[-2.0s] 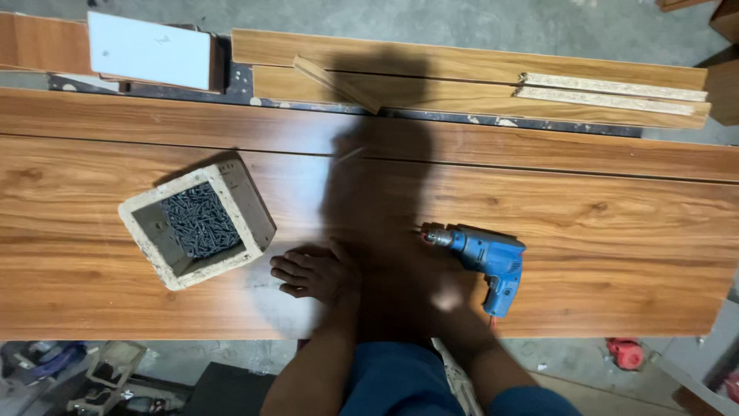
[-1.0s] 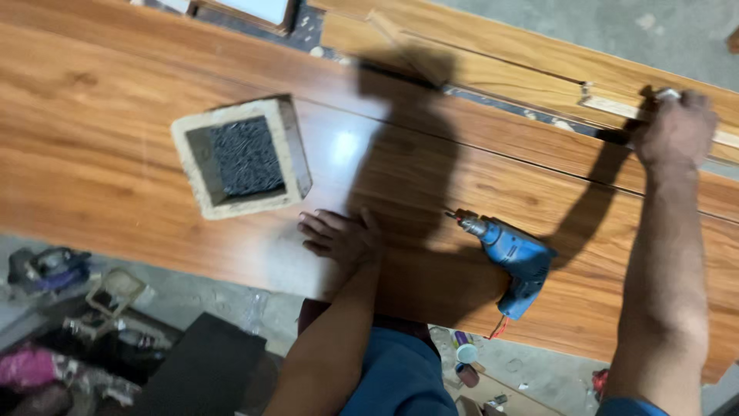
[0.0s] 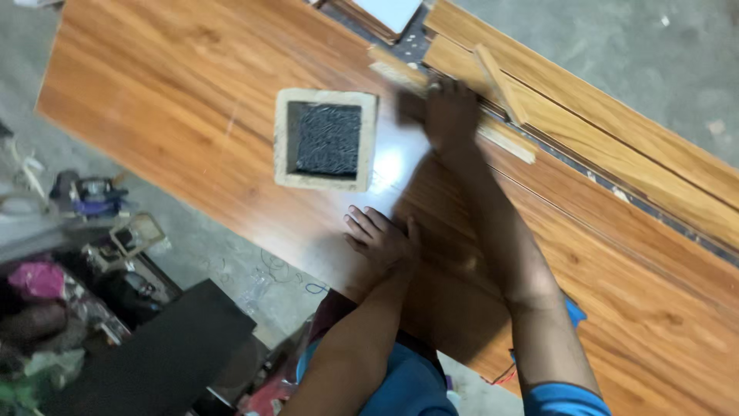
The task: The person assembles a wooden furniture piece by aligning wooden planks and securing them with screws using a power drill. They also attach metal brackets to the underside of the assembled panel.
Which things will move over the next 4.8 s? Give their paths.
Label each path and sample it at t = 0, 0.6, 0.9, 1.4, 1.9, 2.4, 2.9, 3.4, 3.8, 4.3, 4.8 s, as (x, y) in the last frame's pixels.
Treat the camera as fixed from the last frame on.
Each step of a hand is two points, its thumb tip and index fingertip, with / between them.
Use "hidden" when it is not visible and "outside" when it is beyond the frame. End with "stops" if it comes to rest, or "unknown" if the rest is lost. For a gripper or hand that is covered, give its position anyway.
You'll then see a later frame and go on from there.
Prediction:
pair of long chipboard strips: (453, 109) (468, 101) stops
short wooden stick: (500, 84) (509, 89) (509, 173) (446, 230) stops
long light wood plank: (612, 116) (612, 116) (612, 116) (650, 130) (658, 131) (659, 132) (662, 139) (699, 110) (726, 228) (641, 285) (644, 284)
long light wood plank: (612, 155) (612, 155) (612, 155) (612, 155) (612, 155) (612, 155) (612, 155) (612, 155) (612, 155) (612, 155) (624, 169)
right hand: (430, 104)/(435, 80) (485, 89)/(506, 76) (497, 165)/(517, 141) (578, 169)/(634, 103) (582, 174)/(640, 114) (581, 175)/(643, 112) (605, 133)/(630, 120) (686, 139)/outside (630, 194)/(630, 152) (573, 270)/(617, 233) (652, 209)/(673, 188)

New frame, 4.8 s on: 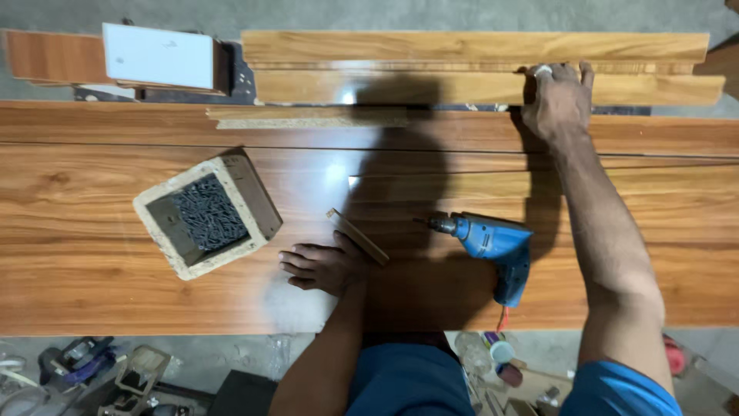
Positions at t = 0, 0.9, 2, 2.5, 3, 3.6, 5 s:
long light wood plank: (490, 88) outside outside (645, 407) (603, 312) (630, 315) (578, 330)
blue power drill: (494, 240) (494, 240) (494, 240) (486, 253) outside (574, 300) (547, 288)
left hand: (333, 231)/(291, 247) (351, 221)/(310, 223) (452, 386)/(462, 349) (446, 376)/(463, 335) (425, 315)/(434, 271) (457, 314)/(462, 289) (450, 339)/(454, 318)
right hand: (533, 107)/(537, 79) outside (507, 263)/(511, 260) (461, 278)/(458, 275) outside (533, 326)/(539, 327) (643, 300)/(645, 314)

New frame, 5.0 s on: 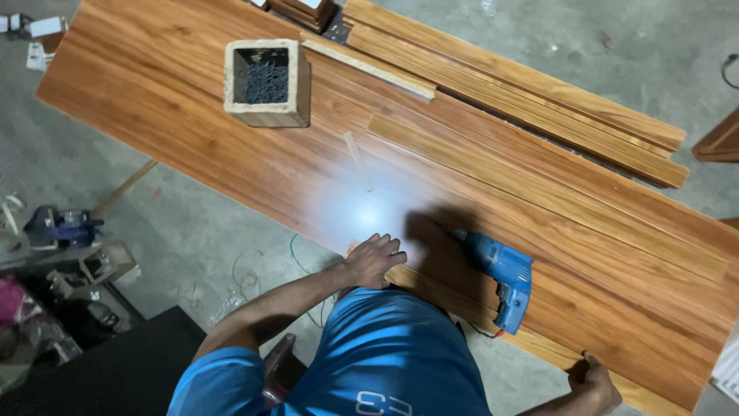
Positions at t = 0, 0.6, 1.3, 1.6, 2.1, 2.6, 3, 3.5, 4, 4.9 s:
long light wood plank: (508, 329) (489, 332) (489, 306) stops
blue power drill: (502, 263) (502, 263) (502, 263) (502, 263) (502, 263) (502, 263) (502, 263) (502, 263) (494, 235) (519, 240)
handful of black screws: hidden hidden hidden hidden hidden hidden (250, 117) (238, 115) (387, 191) (426, 196)
left hand: (386, 282)/(398, 262) (370, 222)/(375, 205) (268, 126)/(240, 94) (266, 125)/(255, 107) (270, 127)/(260, 114) (259, 124)/(252, 115) (257, 120)/(250, 117) (249, 112)/(244, 109) (396, 192)/(392, 186) (370, 180)/(369, 171)
right hand: (590, 350)/(588, 365) (561, 310)/(566, 332) (532, 264)/(547, 292) (529, 260)/(549, 293) (533, 259)/(550, 284) (531, 256)/(551, 279) (530, 255)/(551, 279) (532, 255)/(554, 274) (500, 245)/(507, 260) (523, 247)/(544, 271)

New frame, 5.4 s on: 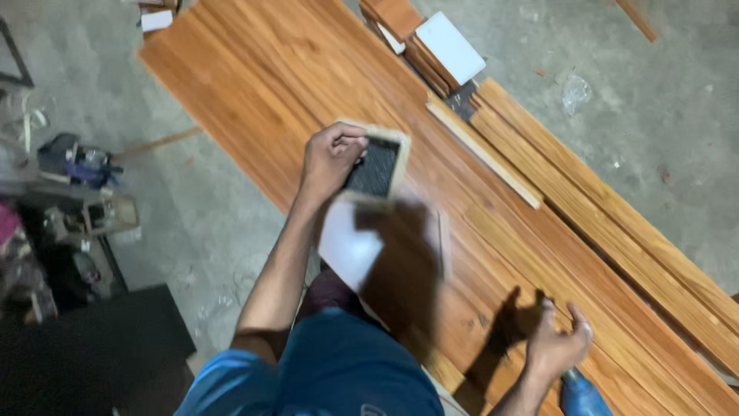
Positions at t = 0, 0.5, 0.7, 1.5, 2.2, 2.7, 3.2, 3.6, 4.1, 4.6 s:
reddish-brown wood block: (393, 14) (393, 14) (393, 14) (384, 21) (332, 110) (316, 112) (324, 112) (324, 112) (324, 112) (330, 100)
white-faced wood block: (450, 49) (450, 49) (455, 36) (465, 53) (384, 83) (430, 71) (442, 68) (461, 34) (409, 20) (422, 2)
small golden wood block: hidden hidden hidden hidden (346, 92) (349, 110) (347, 108) (345, 104) (353, 102) (334, 84)
left hand: (362, 142)/(364, 136) (337, 107)/(329, 90) (354, 61)/(353, 49) (373, 43)/(375, 4) (326, 75)/(326, 79) (340, 137)/(338, 108) (337, 134)/(336, 107) (335, 130)/(332, 103) (342, 131)/(341, 105) (322, 103)/(318, 91)
right hand: (550, 306)/(571, 310) (451, 60)/(486, 23) (441, 71)/(479, 19) (454, 77)/(484, 49) (367, 101)/(389, 64) (408, 89)/(448, 68) (425, 84)/(455, 57) (443, 49)/(460, 19) (400, 27)/(423, 4) (499, 90)/(516, 82)

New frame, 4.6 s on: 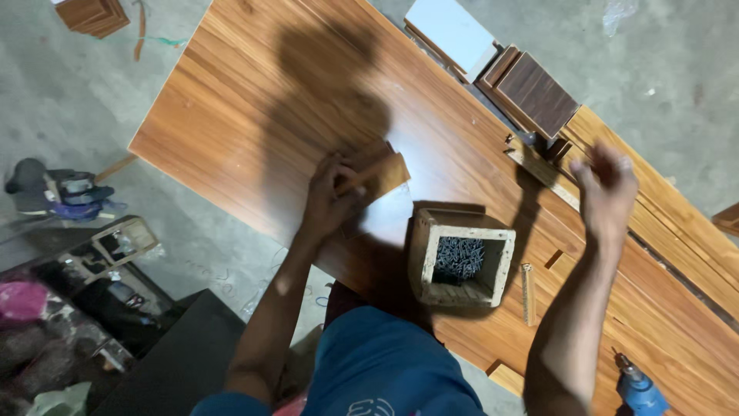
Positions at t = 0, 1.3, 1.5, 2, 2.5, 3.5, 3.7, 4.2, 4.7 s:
reddish-brown wood block: (360, 164) (336, 124) stops
small golden wood block: (379, 180) (379, 176) (378, 181) (508, 370) (606, 415) (582, 349) (576, 345) (531, 320) (499, 299)
small golden wood block: hidden hidden hidden (524, 394) outside outside outside outside outside
left hand: (361, 190)/(353, 175) (365, 202)/(362, 143) (373, 204)/(355, 157) (458, 351)/(492, 323) outside/(593, 376) (568, 353)/(562, 305) (564, 346)/(556, 300) (523, 334)/(510, 293) (486, 288)/(477, 269)
right hand: (575, 162)/(594, 146) (555, 295)/(573, 284) (556, 312)/(573, 300) (555, 359)/(548, 329) outside/(615, 377) outside outside outside outside/(662, 406)

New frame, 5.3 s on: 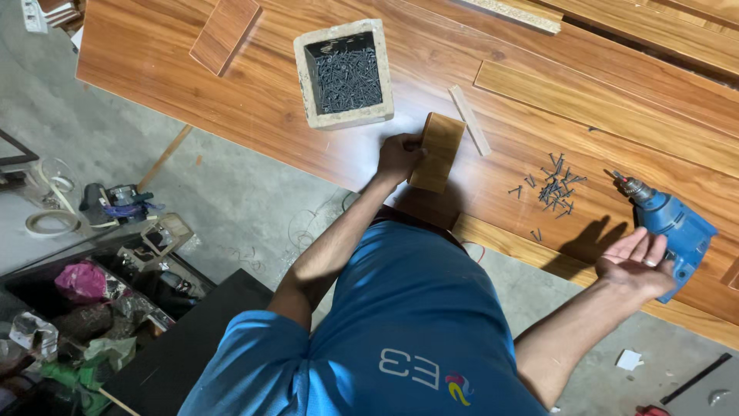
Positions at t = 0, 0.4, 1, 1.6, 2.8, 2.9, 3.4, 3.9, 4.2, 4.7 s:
short wooden stick: (470, 120) (470, 120) (470, 120) (470, 120) (470, 120) (470, 120) (470, 120) (481, 118) (487, 133) (453, 150)
small golden wood block: (436, 153) (423, 147) (430, 171) (423, 164) (418, 156) (419, 152) (437, 144) (438, 146) (461, 142) (478, 149)
left hand: (425, 152)/(422, 139) (418, 167)/(415, 164) (425, 161)/(433, 137) (414, 165)/(402, 144) (428, 179)/(404, 142) (432, 173)/(408, 135) (421, 133)/(415, 124) (431, 146)/(421, 132) (453, 136)/(446, 131) (381, 166)/(382, 159)
right hand: (678, 267)/(662, 237) (670, 259)/(654, 234) (670, 242)/(659, 225) (666, 237)/(651, 221) (525, 181)/(497, 173) (522, 183)/(497, 176) (510, 177)/(507, 171) (486, 147)/(500, 143) (484, 166)/(490, 166) (464, 166)/(456, 163)

